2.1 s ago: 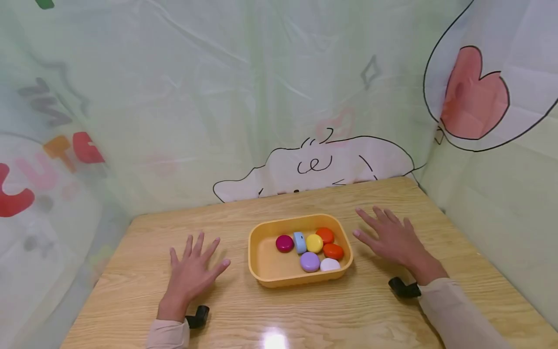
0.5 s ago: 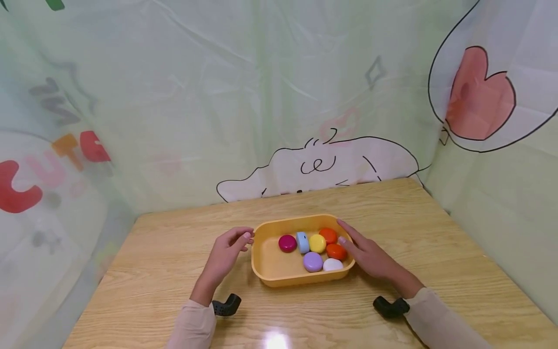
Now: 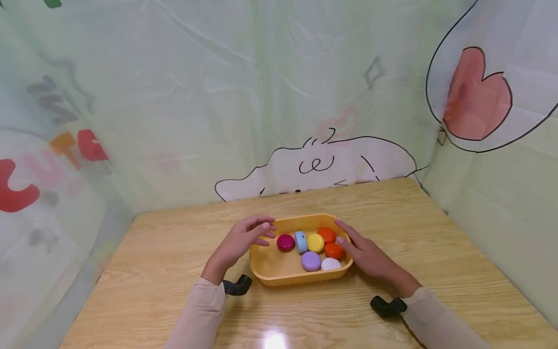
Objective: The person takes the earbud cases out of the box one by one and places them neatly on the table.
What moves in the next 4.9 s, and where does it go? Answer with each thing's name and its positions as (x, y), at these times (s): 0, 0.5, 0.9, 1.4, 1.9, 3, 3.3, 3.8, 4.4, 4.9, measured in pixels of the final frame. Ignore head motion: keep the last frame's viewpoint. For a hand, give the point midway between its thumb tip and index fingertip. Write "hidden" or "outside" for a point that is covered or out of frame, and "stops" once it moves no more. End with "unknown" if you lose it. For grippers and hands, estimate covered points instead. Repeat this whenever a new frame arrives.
magenta round earbud case: (286, 242) (286, 242) (286, 242) (286, 242) (288, 245) (292, 244) (290, 238) (287, 231) (272, 222) (257, 224)
left hand: (286, 223) (297, 223) (299, 227) (301, 237) (301, 241) (304, 247) (304, 241) (302, 232) (285, 223) (272, 225)

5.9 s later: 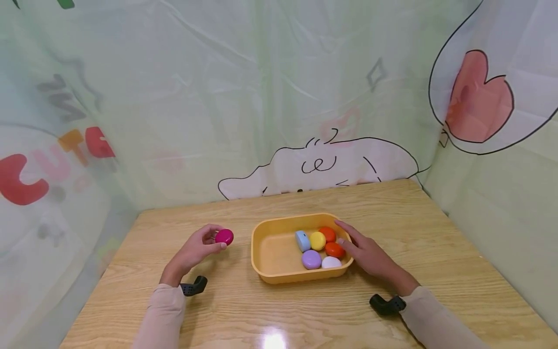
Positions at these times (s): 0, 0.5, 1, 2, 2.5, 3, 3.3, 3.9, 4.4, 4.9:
magenta round earbud case: (224, 238) (220, 244) (224, 245) (231, 248) stops
left hand: (240, 238) (234, 244) (240, 244) (244, 238) (257, 225) (277, 219) (290, 217) (309, 231) (316, 247) (320, 257)

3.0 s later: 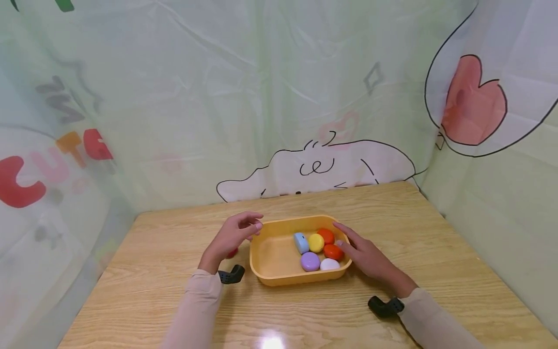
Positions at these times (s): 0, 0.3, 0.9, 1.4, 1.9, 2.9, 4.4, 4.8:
lavender round earbud case: (310, 262) (310, 262) (310, 262) (310, 262) (310, 262) (309, 266) (287, 242) (274, 238)
left hand: (276, 221) (289, 219) (308, 232) (314, 248) (319, 258) (322, 266) (300, 242) (288, 239)

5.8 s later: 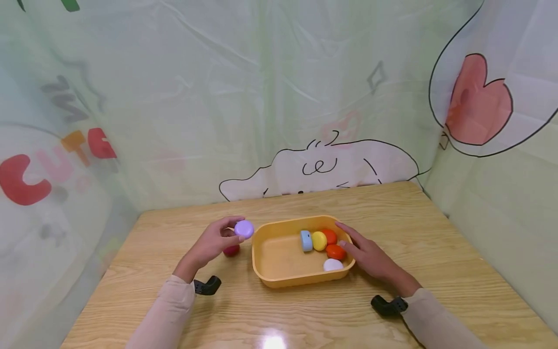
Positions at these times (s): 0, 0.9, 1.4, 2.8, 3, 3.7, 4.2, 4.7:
lavender round earbud case: (244, 230) (217, 242) (212, 252) stops
left hand: (258, 228) (231, 242) (226, 249) (224, 240) (233, 236) (261, 231) (274, 226) (291, 223)

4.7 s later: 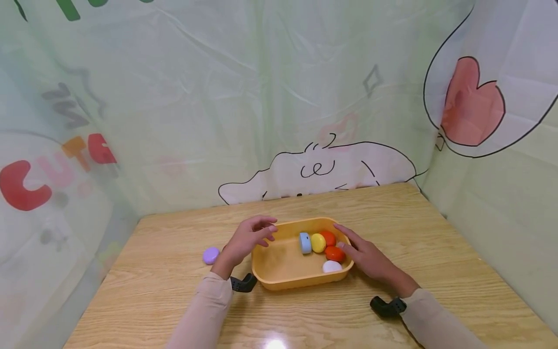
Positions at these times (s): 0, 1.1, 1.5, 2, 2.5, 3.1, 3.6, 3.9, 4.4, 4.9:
yellow round earbud case: (318, 243) (318, 243) (318, 243) (319, 243) (318, 244) (318, 244) (320, 236) (319, 232) (313, 227) (308, 224)
left hand: (290, 225) (326, 233) (331, 234) (335, 238) (333, 242) (332, 244) (333, 234) (332, 229) (330, 221) (326, 222)

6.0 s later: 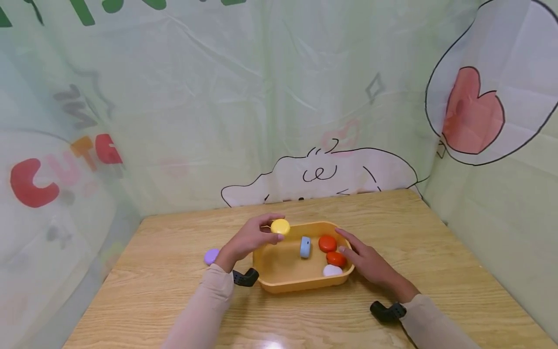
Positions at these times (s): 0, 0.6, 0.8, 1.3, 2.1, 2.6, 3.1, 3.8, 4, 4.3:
yellow round earbud case: (280, 227) (249, 229) (242, 231) (230, 238) (225, 260) (225, 269) (228, 271) stops
left hand: (297, 227) (266, 229) (259, 231) (249, 236) (243, 259) (244, 268) (244, 271) (248, 253) (258, 245) (269, 237)

